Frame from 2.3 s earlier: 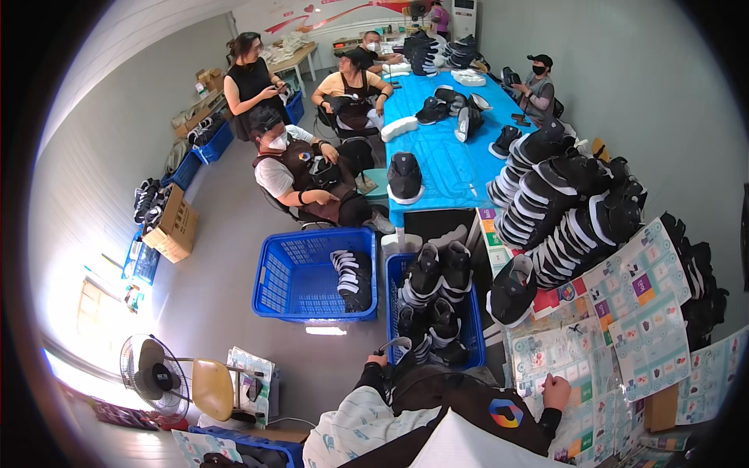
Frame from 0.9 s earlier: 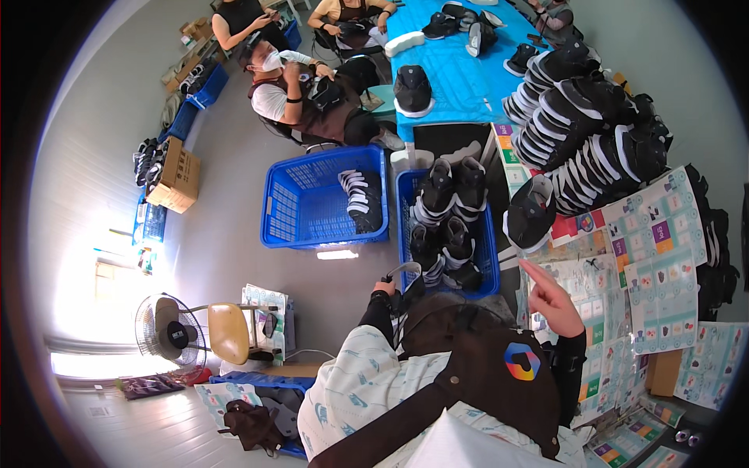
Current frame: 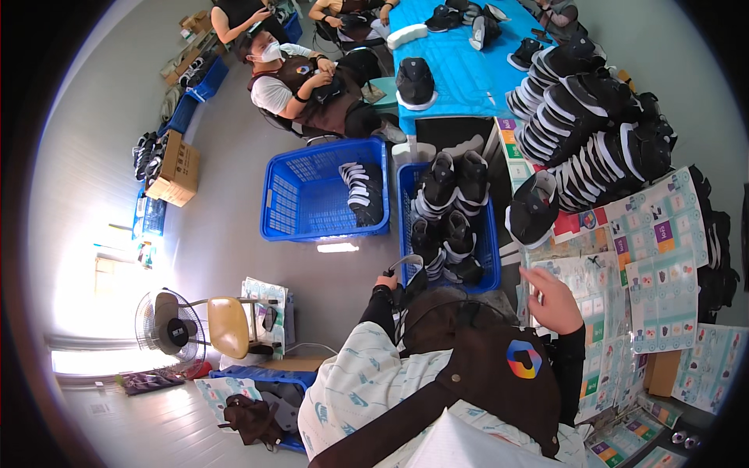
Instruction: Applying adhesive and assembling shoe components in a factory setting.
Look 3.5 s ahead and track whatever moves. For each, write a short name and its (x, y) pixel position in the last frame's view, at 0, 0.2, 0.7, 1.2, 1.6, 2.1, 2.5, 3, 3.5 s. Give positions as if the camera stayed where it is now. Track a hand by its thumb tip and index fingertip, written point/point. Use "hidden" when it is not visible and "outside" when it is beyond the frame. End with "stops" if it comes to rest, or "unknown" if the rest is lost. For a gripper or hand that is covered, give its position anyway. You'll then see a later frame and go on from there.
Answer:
black shoe upper with white trim: (411, 281) (409, 283) (410, 283) (386, 288) (392, 286) (416, 288) (428, 292) (411, 306) (432, 276)
left hand: (395, 273)/(388, 278) (394, 275)/(387, 279) (395, 275)/(389, 280) (376, 283)/(361, 282) (381, 284)/(367, 283) (402, 280)/(390, 280) (412, 287)/(397, 284) (397, 307)/(384, 304) (410, 275)/(411, 279)
right hand: (534, 294)/(523, 271) (528, 300)/(517, 260) (528, 297)/(526, 294) (500, 317)/(505, 320) (516, 312)/(515, 315) (533, 349)/(531, 355) (570, 298)/(569, 297) (580, 314)/(568, 329) (559, 281)/(554, 307)

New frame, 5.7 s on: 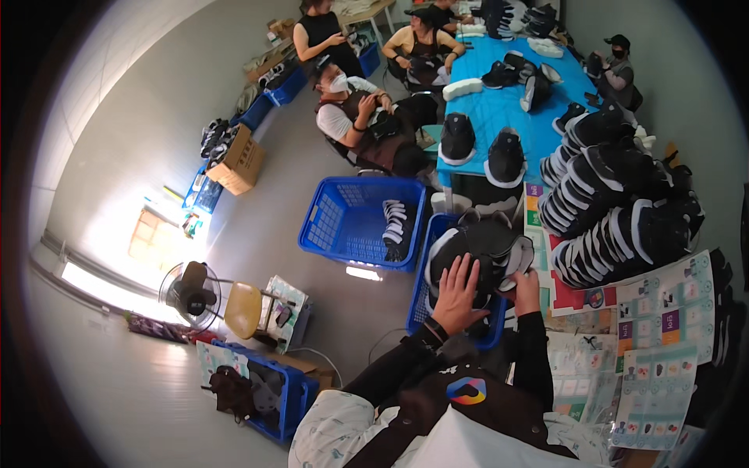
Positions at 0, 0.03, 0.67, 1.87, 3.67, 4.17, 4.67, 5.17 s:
black shoe upper with white trim: (480, 254) (480, 254) (474, 255) (530, 381) (516, 424) (515, 416) (515, 429) (533, 426)
left hand: (484, 305)/(476, 262) (489, 304)/(482, 258) (461, 288)/(456, 274) (473, 344)/(479, 335) (528, 408)/(528, 404) (528, 389)/(525, 386) (537, 404)/(531, 406) (578, 397)/(572, 398)
right hand: (519, 269)/(525, 264) (514, 270)/(517, 266) (507, 288)/(513, 278) (549, 411)/(548, 414) (543, 438)/(543, 439) (547, 424)/(548, 426) (550, 437)/(548, 433) (560, 442)/(571, 436)

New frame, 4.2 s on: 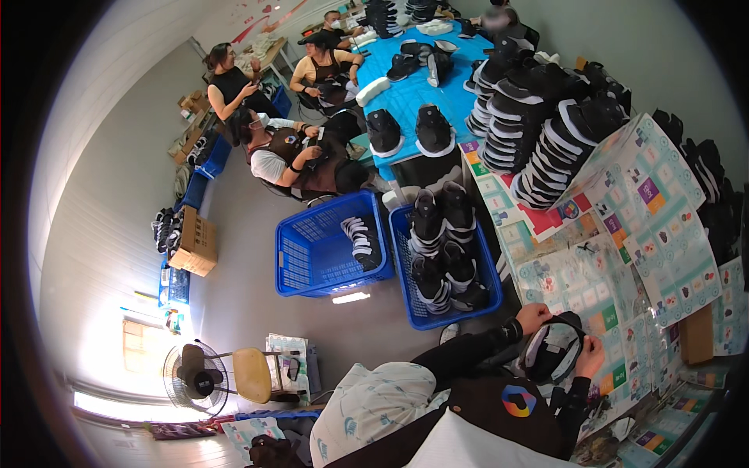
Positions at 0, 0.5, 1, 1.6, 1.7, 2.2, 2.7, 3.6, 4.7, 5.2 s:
black shoe upper with white trim: (554, 347) (563, 361) (580, 351) (582, 332) (581, 333) (574, 349) (574, 343) (576, 346) (566, 321) (564, 322)
red-handled glue spray gun with hose: (594, 404) (594, 404) (594, 404) (594, 404) (594, 404) (594, 404) (594, 404) (594, 404) (589, 370) (594, 373)
left hand: (550, 312)/(546, 313) (568, 322)/(563, 328) (601, 291)/(596, 298) (578, 304)/(580, 314) (579, 308)/(577, 313) (575, 328)/(564, 326) (575, 321)/(561, 314) (587, 319)/(575, 316) (574, 295)/(556, 293) (572, 297)/(555, 294)
right hand: (588, 334)/(590, 336) (598, 345)/(594, 342) (611, 343)/(618, 333) (579, 355)/(575, 350) (575, 354)/(567, 352) (571, 379)/(566, 381) (590, 374)/(590, 373) (576, 407)/(589, 410) (580, 371)/(581, 367) (581, 372)/(584, 368)

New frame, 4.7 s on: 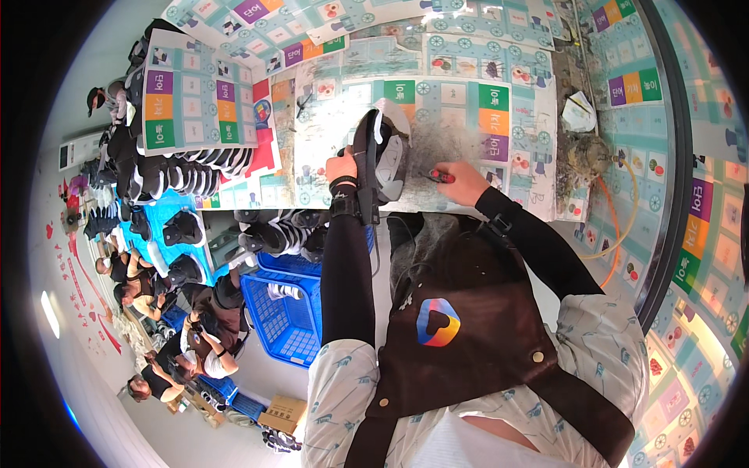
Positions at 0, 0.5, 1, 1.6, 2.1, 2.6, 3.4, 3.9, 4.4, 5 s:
black shoe upper with white trim: (382, 154) (385, 153) (384, 156) (403, 130) (405, 141) (408, 147) (406, 142) (403, 152) stops
red-handled glue spray gun with hose: (438, 175) (446, 169) (452, 170) (474, 158) (471, 173) (476, 175) (480, 155) (479, 165) (476, 169) (483, 176)
left hand: (349, 141)/(343, 159) (354, 141)/(347, 157) (354, 137)/(356, 139) (371, 129)/(371, 129) (375, 139)/(372, 139) (377, 145)/(374, 142) (374, 135)/(370, 121) (372, 148)/(367, 135) (371, 157)/(364, 145) (372, 157)/(365, 145)
right hand: (440, 178)/(438, 169) (442, 176)/(441, 168) (458, 181)/(450, 170) (470, 162)/(467, 154) (468, 171)/(465, 165) (471, 171)/(472, 169) (469, 158)/(465, 149) (468, 167)/(460, 152) (464, 179)/(462, 178) (472, 185)/(473, 184)

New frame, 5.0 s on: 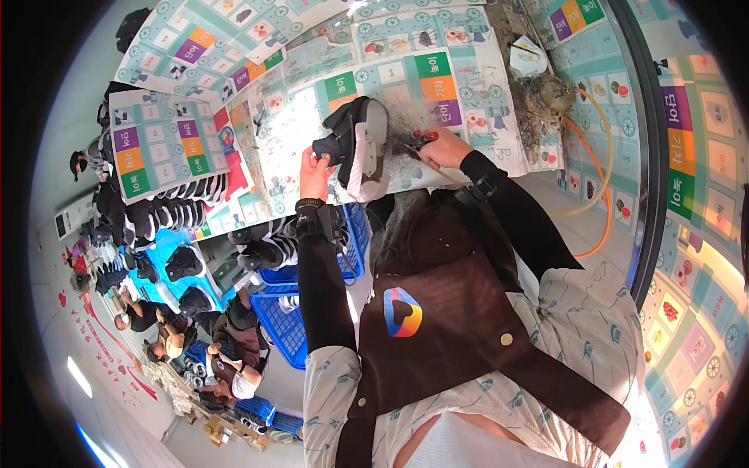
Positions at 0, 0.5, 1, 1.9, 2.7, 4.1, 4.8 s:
black shoe upper with white trim: (358, 146) (366, 146) (336, 144) (339, 117) (308, 98) (330, 159) (322, 158)
red-handled glue spray gun with hose: (417, 140) (443, 118) (449, 111) (404, 140) (404, 131) (393, 156) (406, 145)
left hand: (327, 153)/(319, 143) (326, 158)/(326, 145) (329, 154)/(317, 144) (358, 103)/(372, 94) (332, 104)/(336, 83) (352, 168)/(341, 163) (336, 167)/(327, 166)
right hand: (427, 155)/(428, 154) (447, 135)/(438, 127) (460, 129)/(447, 119) (414, 146)/(408, 138) (416, 143)/(409, 133) (401, 159)/(395, 148) (415, 157)/(408, 147)

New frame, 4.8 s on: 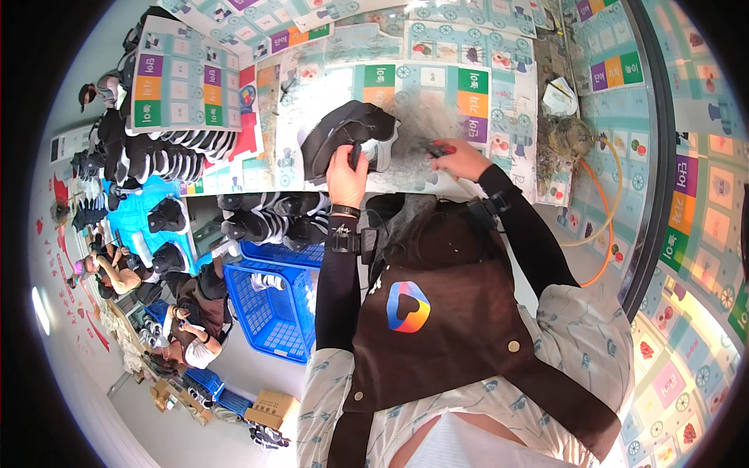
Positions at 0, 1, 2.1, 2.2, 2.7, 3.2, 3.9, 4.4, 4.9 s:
black shoe upper with white trim: (349, 140) (358, 155) (339, 153) (342, 150) (349, 137) (358, 135) (355, 136) (354, 127) (358, 126)
red-handled glue spray gun with hose: (435, 150) (493, 142) (493, 142) (493, 142) (473, 131) (461, 136) (462, 137) (461, 138) (469, 137)
left hand: (361, 153)/(351, 149) (299, 183)/(295, 170) (284, 178)/(290, 163) (285, 177)/(292, 162) (313, 147)/(315, 146) (328, 138)/(326, 140) (331, 144)/(329, 144) (316, 146)/(314, 131) (319, 135)/(317, 122)
right hand: (439, 163)/(434, 152) (413, 114)/(403, 115) (385, 164)/(376, 116) (385, 166)/(376, 115) (478, 144)/(484, 128) (459, 150)/(450, 142) (461, 151)/(460, 145) (463, 151)/(458, 138) (476, 156)/(471, 142)

